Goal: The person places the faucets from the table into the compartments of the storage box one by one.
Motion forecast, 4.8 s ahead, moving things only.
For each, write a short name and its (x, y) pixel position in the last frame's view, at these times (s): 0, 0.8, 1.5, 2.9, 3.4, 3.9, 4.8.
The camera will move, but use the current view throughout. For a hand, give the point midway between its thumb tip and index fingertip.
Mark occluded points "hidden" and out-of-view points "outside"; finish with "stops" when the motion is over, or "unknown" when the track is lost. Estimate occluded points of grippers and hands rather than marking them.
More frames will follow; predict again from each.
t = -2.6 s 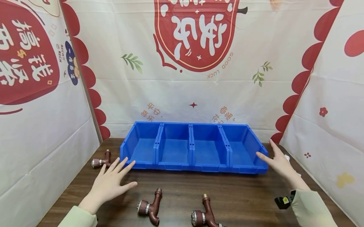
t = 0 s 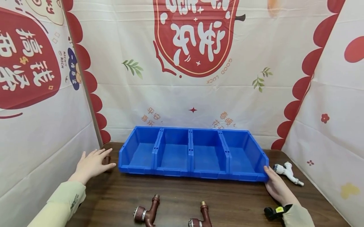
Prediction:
left hand: (119, 157) (116, 164) (117, 166) (117, 167) (116, 166) (115, 166) (112, 164)

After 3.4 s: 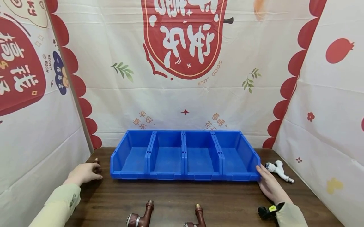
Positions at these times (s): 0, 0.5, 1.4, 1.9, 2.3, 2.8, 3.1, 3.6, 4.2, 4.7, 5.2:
brown faucet with chrome-ringed knob: (96, 168) (94, 168) (90, 165) (89, 164) (89, 162) (90, 161) (91, 160) (91, 158) (94, 155) stops
left hand: (107, 172) (106, 171) (103, 170) (103, 169) (102, 167) (103, 165) (103, 166) (104, 165) (107, 163) (107, 161) (110, 160)

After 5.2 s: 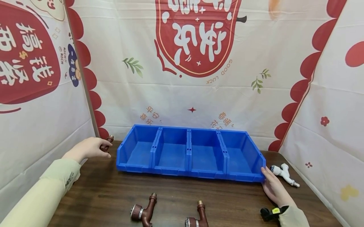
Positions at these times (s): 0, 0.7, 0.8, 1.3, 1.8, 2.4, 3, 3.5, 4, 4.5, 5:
brown faucet with chrome-ringed knob: (105, 145) (108, 144) (109, 144) (109, 143) (111, 142) (112, 142) (114, 142) (115, 141) (116, 142) (116, 139) (115, 136)
left hand: (118, 152) (121, 151) (121, 151) (122, 150) (123, 149) (125, 148) (126, 147) (127, 147) (127, 147) (128, 144) (127, 142)

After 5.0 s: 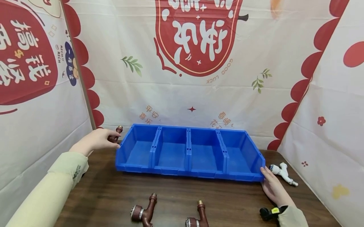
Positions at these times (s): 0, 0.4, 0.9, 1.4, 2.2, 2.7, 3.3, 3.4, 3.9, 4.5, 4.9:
brown faucet with chrome-ringed knob: (114, 136) (114, 136) (117, 134) (118, 134) (122, 132) (124, 133) (125, 134) (126, 134) (128, 134) (130, 133) (132, 133)
left hand: (126, 142) (126, 141) (129, 139) (130, 139) (135, 138) (137, 138) (138, 139) (138, 139) (141, 139) (142, 139) (144, 138)

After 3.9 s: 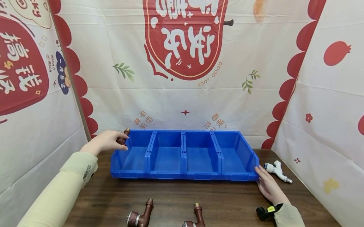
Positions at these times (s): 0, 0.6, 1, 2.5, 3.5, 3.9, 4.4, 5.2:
brown faucet with chrome-ringed knob: (122, 139) (124, 138) (125, 138) (129, 137) (132, 136) (131, 137) stops
left hand: (134, 143) (136, 143) (137, 143) (141, 142) (143, 142) stops

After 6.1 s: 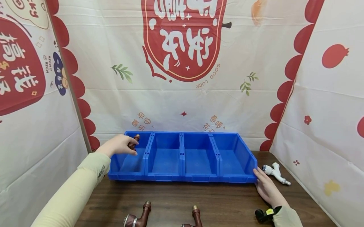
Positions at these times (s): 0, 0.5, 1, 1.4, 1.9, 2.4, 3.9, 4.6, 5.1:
brown faucet with chrome-ringed knob: (132, 144) (132, 145) (132, 148) (132, 148) (132, 149) (133, 150) (132, 153) stops
left hand: (144, 149) (144, 151) (144, 153) (144, 154) (144, 154) (144, 155) (144, 159) stops

